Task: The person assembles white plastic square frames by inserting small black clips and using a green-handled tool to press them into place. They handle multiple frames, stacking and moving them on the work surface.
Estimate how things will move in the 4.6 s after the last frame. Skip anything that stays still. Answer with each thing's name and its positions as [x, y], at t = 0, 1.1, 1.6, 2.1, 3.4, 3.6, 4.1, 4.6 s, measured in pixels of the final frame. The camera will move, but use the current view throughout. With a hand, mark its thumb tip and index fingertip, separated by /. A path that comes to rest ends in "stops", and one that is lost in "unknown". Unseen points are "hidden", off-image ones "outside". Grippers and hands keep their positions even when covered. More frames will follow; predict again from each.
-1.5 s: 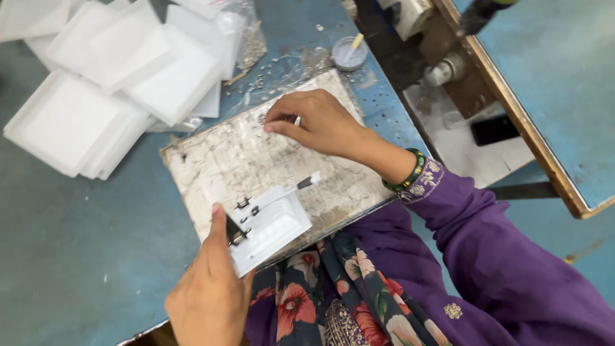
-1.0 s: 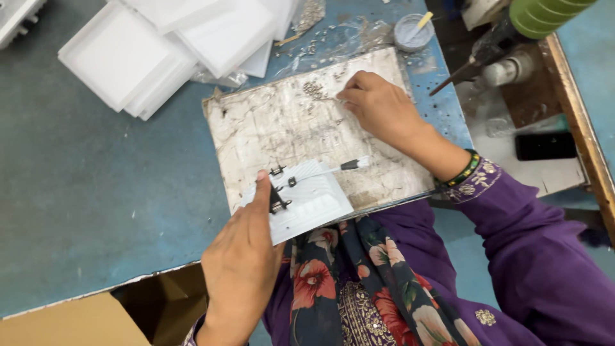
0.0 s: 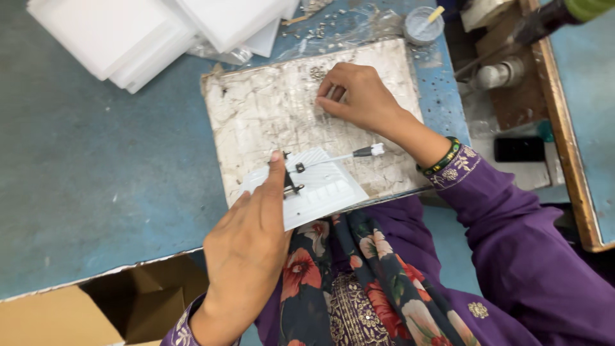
white square light panel with black clips: [309, 188] [305, 189] [292, 201] hidden [300, 189] [304, 179] [309, 184] [322, 182]
left hand: [280, 212]/[274, 153] [292, 198]/[277, 146] [289, 208]/[269, 146] unknown
right hand: [321, 102]/[325, 97] [313, 209]/[304, 201] [298, 215]/[294, 215] [305, 219]/[295, 205] [271, 72]/[221, 12] [260, 47]/outside [265, 74]/[232, 13] outside

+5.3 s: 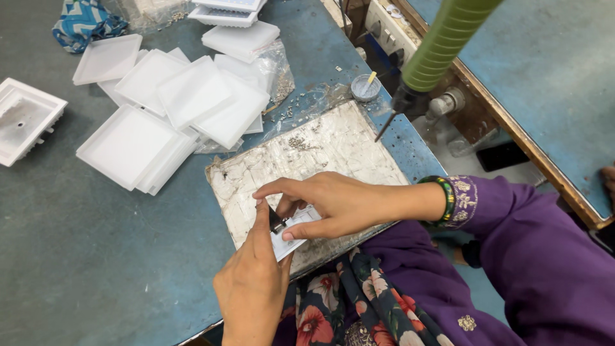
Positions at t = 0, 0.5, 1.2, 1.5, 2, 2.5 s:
left hand: [289, 256]/[258, 201] [287, 256]/[256, 203] [279, 255]/[249, 200] [284, 248]/[257, 200] [282, 251]/[251, 197] [278, 267]/[247, 207]

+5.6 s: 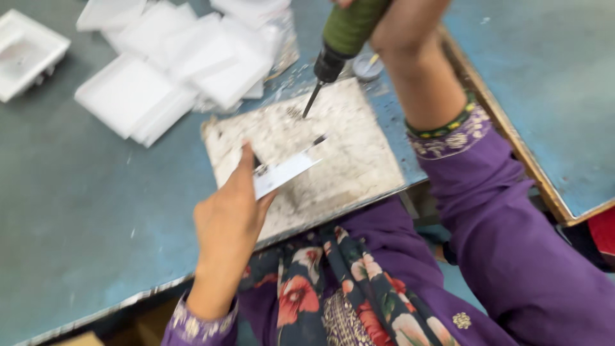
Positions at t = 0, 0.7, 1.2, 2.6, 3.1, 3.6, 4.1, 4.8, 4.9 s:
white square light panel with black clips: [282, 175] [287, 168] [281, 184] [193, 189] [176, 208] [164, 221] [285, 185] [291, 160] [291, 159]
green electric screwdriver: hidden outside [405, 44] [416, 28] stops
left hand: [274, 194]/[245, 144] [271, 199]/[262, 156] [263, 221]/[261, 177] [179, 202]/[147, 189] unknown

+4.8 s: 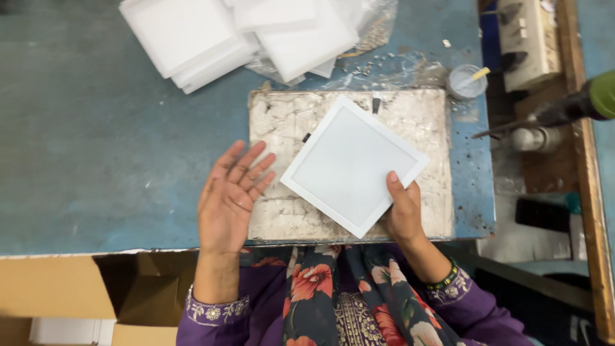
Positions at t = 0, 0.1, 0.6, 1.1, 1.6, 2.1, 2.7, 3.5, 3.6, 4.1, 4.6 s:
bunch of translucent white square covers: [293, 27] [293, 27] [293, 27] [293, 27] [293, 27] [293, 27] outside outside [299, 0] [294, 42] [307, 93]
left hand: [218, 164]/[246, 139] [199, 161]/[236, 134] [308, 214]/[267, 162] [315, 237]/[288, 188] [234, 152]/[230, 124] [252, 3]/outside outside outside outside [228, 12]/outside [275, 133]/[277, 109]
right hand: [395, 173]/[381, 161] [392, 174]/[378, 163] [387, 176]/[373, 165] [384, 171]/[372, 160] [412, 120]/[406, 98] outside outside/[365, 16] [345, 10]/[336, 13] [339, 13]/[335, 15] [349, 53]/[350, 46] [352, 46]/[346, 42]

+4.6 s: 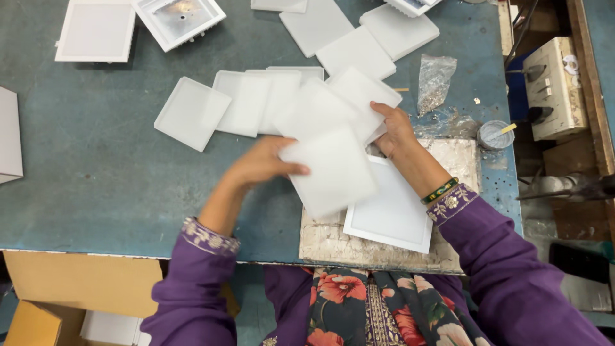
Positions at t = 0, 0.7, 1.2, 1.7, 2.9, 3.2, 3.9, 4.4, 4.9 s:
bunch of translucent white square covers: [332, 139] [345, 123] [348, 120] [347, 132] outside outside outside hidden hidden
stack of translucent white square covers: [242, 104] [242, 104] [242, 104] [242, 104] [242, 104] [242, 104] [242, 104] [242, 104] [235, 83]
left hand: [303, 171]/[306, 151] [320, 127]/[319, 109] [332, 120]/[310, 97] [279, 182]/[245, 128] [394, 223]/[388, 185] [356, 212]/[348, 183] [365, 201]/[360, 176] [258, 144]/[242, 129] [191, 92]/[148, 78]
right hand: [372, 101]/[367, 96] [374, 100]/[363, 96] [366, 110]/[372, 96] [382, 132]/[363, 121] outside outside outside [427, 188]/[446, 169] [327, 96]/[330, 87]

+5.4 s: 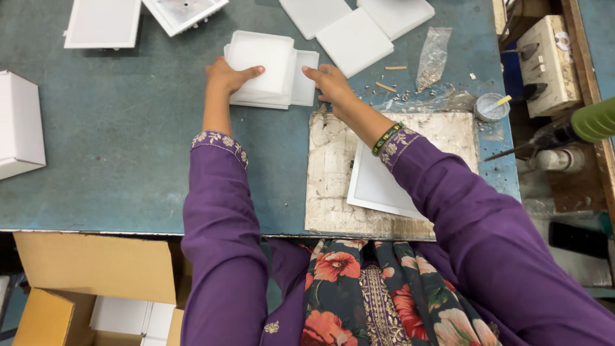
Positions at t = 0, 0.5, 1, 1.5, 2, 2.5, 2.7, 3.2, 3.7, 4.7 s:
white square light panel with black clips: [384, 181] [384, 181] [384, 181] [384, 181] [384, 181] [384, 181] [384, 181] [384, 181] [363, 174] [353, 201]
stack of translucent white square covers: [264, 69] [285, 71] [323, 55] [341, 31] stops
left hand: [263, 71]/[233, 63] [298, 73]/[293, 61] [326, 48]/[309, 44] [292, 87]/[284, 67] [261, 202]/[249, 194] [274, 195]/[271, 186] [269, 182]/[268, 173] [292, 192]/[286, 176] [326, 178]/[317, 160] [286, 204]/[302, 193]
right hand: [303, 67]/[319, 67] [303, 57]/[326, 53] [352, 37]/[363, 31] [451, 93]/[437, 80] [490, 210]/[498, 194] [503, 205]/[499, 195] [503, 199]/[498, 192] [503, 197]/[500, 189] [395, 199]/[399, 187] [407, 209]/[388, 201]

